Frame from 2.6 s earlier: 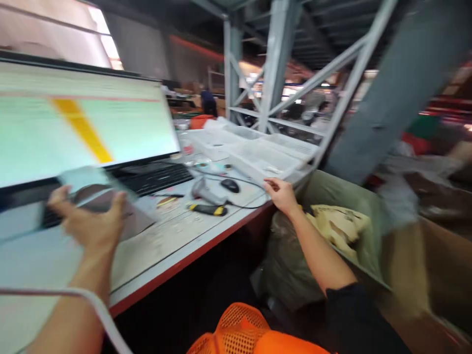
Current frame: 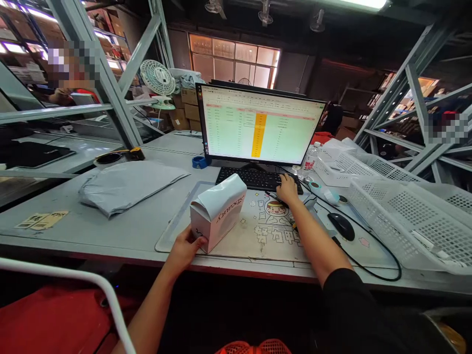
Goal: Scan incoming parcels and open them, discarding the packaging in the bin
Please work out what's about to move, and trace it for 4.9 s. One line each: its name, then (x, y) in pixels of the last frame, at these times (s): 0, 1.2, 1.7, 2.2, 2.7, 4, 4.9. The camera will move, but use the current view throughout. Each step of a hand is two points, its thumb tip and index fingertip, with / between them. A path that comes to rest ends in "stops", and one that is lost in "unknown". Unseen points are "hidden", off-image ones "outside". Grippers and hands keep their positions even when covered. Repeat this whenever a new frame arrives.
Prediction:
grey handheld barcode scanner: (309, 205) (309, 205) (309, 205) (311, 207) (314, 209) (299, 208) (311, 220)
grey plastic mailer bag: (129, 186) (129, 186) (129, 186) (235, 234) (223, 198) (214, 205) (210, 213)

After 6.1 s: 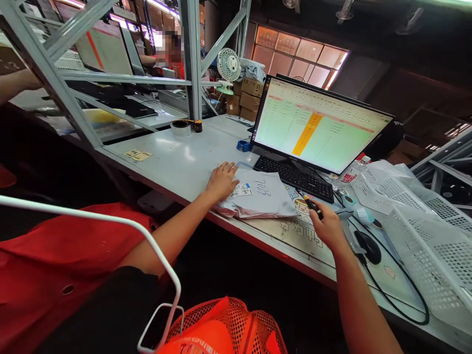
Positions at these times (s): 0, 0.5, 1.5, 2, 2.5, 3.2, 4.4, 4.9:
grey plastic mailer bag: (254, 195) (259, 202) (251, 207) (240, 208) (223, 214) (220, 226) (283, 250) (295, 239)
black and yellow utility knife: (313, 206) (263, 186) (304, 199) (318, 226) stops
yellow padded envelope: hidden hidden hidden hidden (244, 215) (243, 214) (269, 219) (273, 212)
left hand: (235, 180)/(235, 168) (240, 175)/(243, 176) (240, 178)/(237, 179) (253, 187)/(249, 183) (213, 163)/(205, 156) (254, 206)/(243, 193) (262, 210)/(262, 207) (267, 186)/(263, 181)
right hand: (311, 210)/(308, 201) (260, 190)/(259, 185) (302, 202)/(303, 195) (264, 196)/(261, 190) (264, 232)/(272, 246) (272, 211)/(269, 209) (304, 227)/(291, 227) (344, 235)/(332, 243)

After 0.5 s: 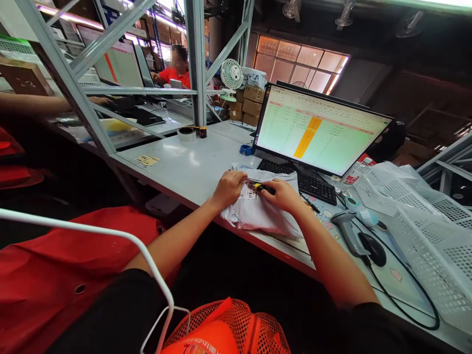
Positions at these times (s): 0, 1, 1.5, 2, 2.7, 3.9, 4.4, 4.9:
grey plastic mailer bag: (262, 204) (254, 208) (243, 210) (226, 215) (224, 228) (285, 250) (297, 239) (304, 217)
black and yellow utility knife: (265, 188) (306, 201) (321, 227) stops
yellow padded envelope: hidden hidden hidden (247, 216) (247, 216) (269, 217) (273, 211) (275, 165)
left hand: (243, 178)/(246, 179) (243, 181)/(240, 182) (256, 189)/(252, 186) (217, 167)/(209, 160) (256, 208)/(246, 196) (264, 209)/(264, 207) (268, 187)/(265, 182) (245, 157)/(242, 151)
right hand: (263, 192)/(261, 187) (304, 203)/(305, 196) (267, 197)/(264, 192) (267, 232)/(274, 246) (274, 212)/(272, 210) (305, 226)/(293, 227) (345, 234)/(334, 242) (353, 247)/(339, 228)

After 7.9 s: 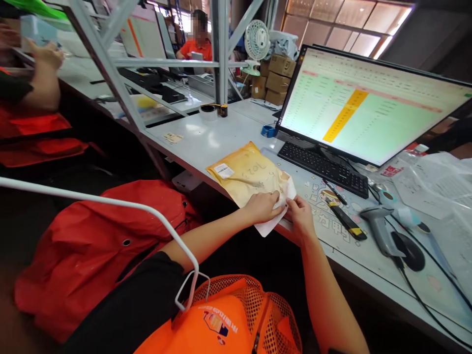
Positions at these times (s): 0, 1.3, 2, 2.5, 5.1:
yellow padded envelope: (252, 182) (256, 180) (262, 189) (277, 181) hidden
left hand: (284, 207)/(278, 202) (270, 200)/(271, 201) (275, 174)/(271, 179) (260, 168)/(251, 173) unknown
right hand: (286, 198)/(288, 203) (284, 207)/(284, 219) (279, 204)/(271, 197) (298, 180)/(290, 178) (318, 159)/(315, 157)

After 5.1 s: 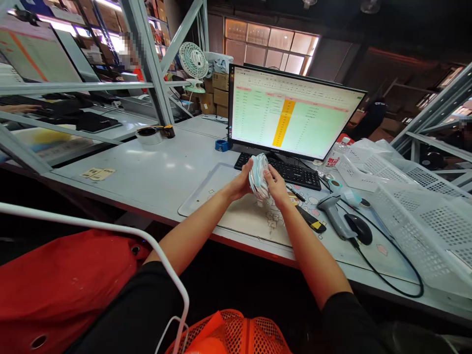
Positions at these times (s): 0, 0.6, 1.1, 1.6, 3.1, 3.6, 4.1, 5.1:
clear oval pouch with light blue trim: (259, 177) (245, 171) (246, 172) (251, 187) (249, 181) (250, 193) (249, 207) (256, 200)
right hand: (266, 169)/(267, 165) (257, 185)/(258, 183) (257, 185)/(255, 190) (278, 177)/(275, 180) (251, 201)/(249, 209) (269, 181)/(268, 180) (258, 202)/(258, 199) (256, 199)/(256, 195)

